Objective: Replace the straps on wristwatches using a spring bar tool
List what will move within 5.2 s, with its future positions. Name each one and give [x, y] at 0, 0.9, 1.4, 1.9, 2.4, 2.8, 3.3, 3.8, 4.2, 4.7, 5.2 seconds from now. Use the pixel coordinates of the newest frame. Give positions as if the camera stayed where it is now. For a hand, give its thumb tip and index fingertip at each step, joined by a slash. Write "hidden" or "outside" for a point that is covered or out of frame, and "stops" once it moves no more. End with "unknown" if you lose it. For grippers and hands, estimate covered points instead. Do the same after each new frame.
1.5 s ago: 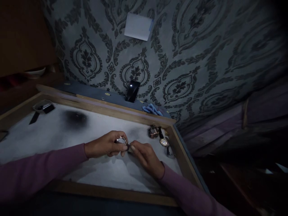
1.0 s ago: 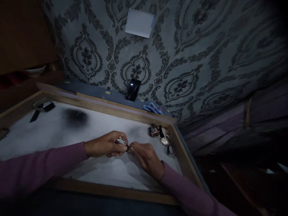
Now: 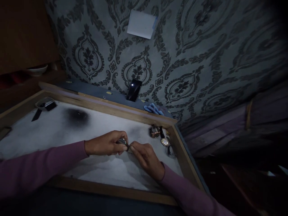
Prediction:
metal wristwatch with brown strap: [123, 142] [125, 140] [126, 138] [127, 137] [129, 132] [127, 132] [126, 132] [127, 134] [125, 135] [125, 133] [128, 138]
thin metal spring bar tool: hidden hidden hidden hidden hidden hidden hidden hidden [138, 136] [140, 129] hidden
left hand: [129, 149]/[126, 146] [131, 146]/[128, 142] [132, 142]/[131, 136] [129, 144]/[132, 138] [132, 141]/[132, 136] [133, 137]/[128, 135] [132, 138]/[132, 128] [132, 137]/[129, 135] [132, 138]/[128, 136] [131, 137]/[129, 136] [130, 132]/[131, 136]
right hand: [131, 147]/[132, 157] [134, 142]/[137, 153] [135, 140]/[137, 151] [135, 137]/[139, 149] [137, 134]/[137, 146] [135, 136]/[135, 147] [136, 135]/[136, 147] [138, 133]/[137, 144] [139, 132]/[136, 140] [140, 130]/[138, 138] [137, 133]/[137, 143]

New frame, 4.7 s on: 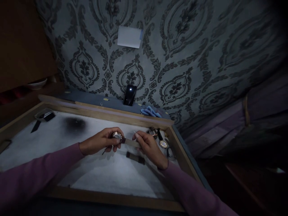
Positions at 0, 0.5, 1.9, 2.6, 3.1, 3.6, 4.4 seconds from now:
metal wristwatch with brown strap: [119, 138] [123, 142] [119, 144] stops
left hand: [124, 141]/[123, 140] [123, 136]/[125, 140] [125, 150]/[120, 150] [125, 148]/[121, 149] [127, 147]/[122, 148] [128, 148]/[124, 150] [127, 150]/[123, 150]
right hand: [134, 134]/[133, 142] [131, 137]/[132, 147] [127, 144]/[130, 156] [127, 144]/[130, 156] [128, 143]/[128, 157] [129, 147]/[128, 160] [128, 147]/[128, 159]

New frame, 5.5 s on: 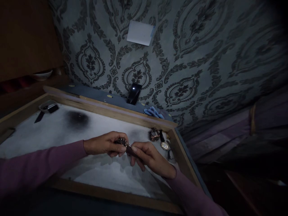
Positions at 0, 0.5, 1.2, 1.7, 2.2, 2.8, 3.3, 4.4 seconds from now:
right hand: [131, 147]/[129, 160] [131, 146]/[131, 160] [130, 146]/[129, 159] [131, 146]/[134, 162] [131, 145]/[130, 158] [131, 145]/[131, 158] [131, 147]/[135, 161] [130, 150]/[135, 162]

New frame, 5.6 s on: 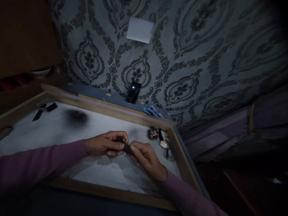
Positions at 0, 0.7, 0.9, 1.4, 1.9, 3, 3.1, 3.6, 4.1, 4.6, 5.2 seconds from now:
metal wristwatch with brown strap: [123, 142] [124, 142] [123, 143] [122, 142] [121, 140] [122, 141] [122, 141] [124, 141] [131, 139] stops
left hand: [127, 146]/[125, 145] [128, 146]/[125, 145] [128, 146]/[125, 146] [128, 149]/[125, 147] [128, 146]/[124, 146] [125, 150]/[123, 144] [125, 150]/[122, 144] [128, 149]/[124, 143] [139, 146]/[130, 141] [138, 146]/[130, 139] [135, 145]/[129, 140]
right hand: [130, 146]/[135, 160] [130, 146]/[135, 161] [130, 146]/[134, 161] [129, 147]/[131, 149] [127, 148]/[129, 157] [130, 146]/[129, 157] [130, 146]/[129, 157] [132, 147]/[132, 158] [138, 146]/[135, 156] [140, 143]/[136, 153] [137, 144]/[135, 156]

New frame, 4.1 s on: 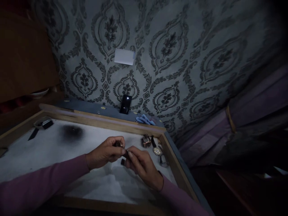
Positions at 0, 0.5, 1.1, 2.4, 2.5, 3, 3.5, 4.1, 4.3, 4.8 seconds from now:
left hand: [128, 152]/[120, 148] [127, 152]/[121, 147] [125, 152]/[120, 148] [124, 153]/[120, 149] [124, 153]/[120, 149] [123, 153]/[120, 148] [123, 153]/[120, 148] [123, 153]/[119, 149] [123, 153]/[119, 149] [124, 156]/[118, 153]
right hand: [128, 152]/[126, 162] [129, 149]/[127, 160] [127, 151]/[126, 162] [126, 152]/[122, 158] [126, 152]/[122, 159] [127, 152]/[122, 157] [126, 152]/[121, 157] [125, 152]/[121, 157] [125, 152]/[122, 161] [127, 156]/[125, 164]

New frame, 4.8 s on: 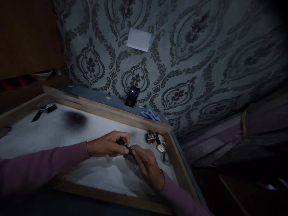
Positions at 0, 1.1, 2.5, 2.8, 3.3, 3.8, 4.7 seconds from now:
metal wristwatch with brown strap: [124, 143] [124, 145] [125, 147] [125, 149] [124, 145] stops
left hand: [130, 151]/[124, 147] [130, 155]/[124, 149] [130, 158]/[125, 151] [130, 159]/[124, 152] [131, 154]/[124, 149] [131, 154]/[124, 149] [130, 152]/[124, 148]
right hand: [134, 151]/[129, 158] [135, 152]/[134, 163] [137, 152]/[132, 161] [135, 153]/[135, 165] [132, 151]/[132, 162] [134, 151]/[132, 160] [132, 151]/[128, 158]

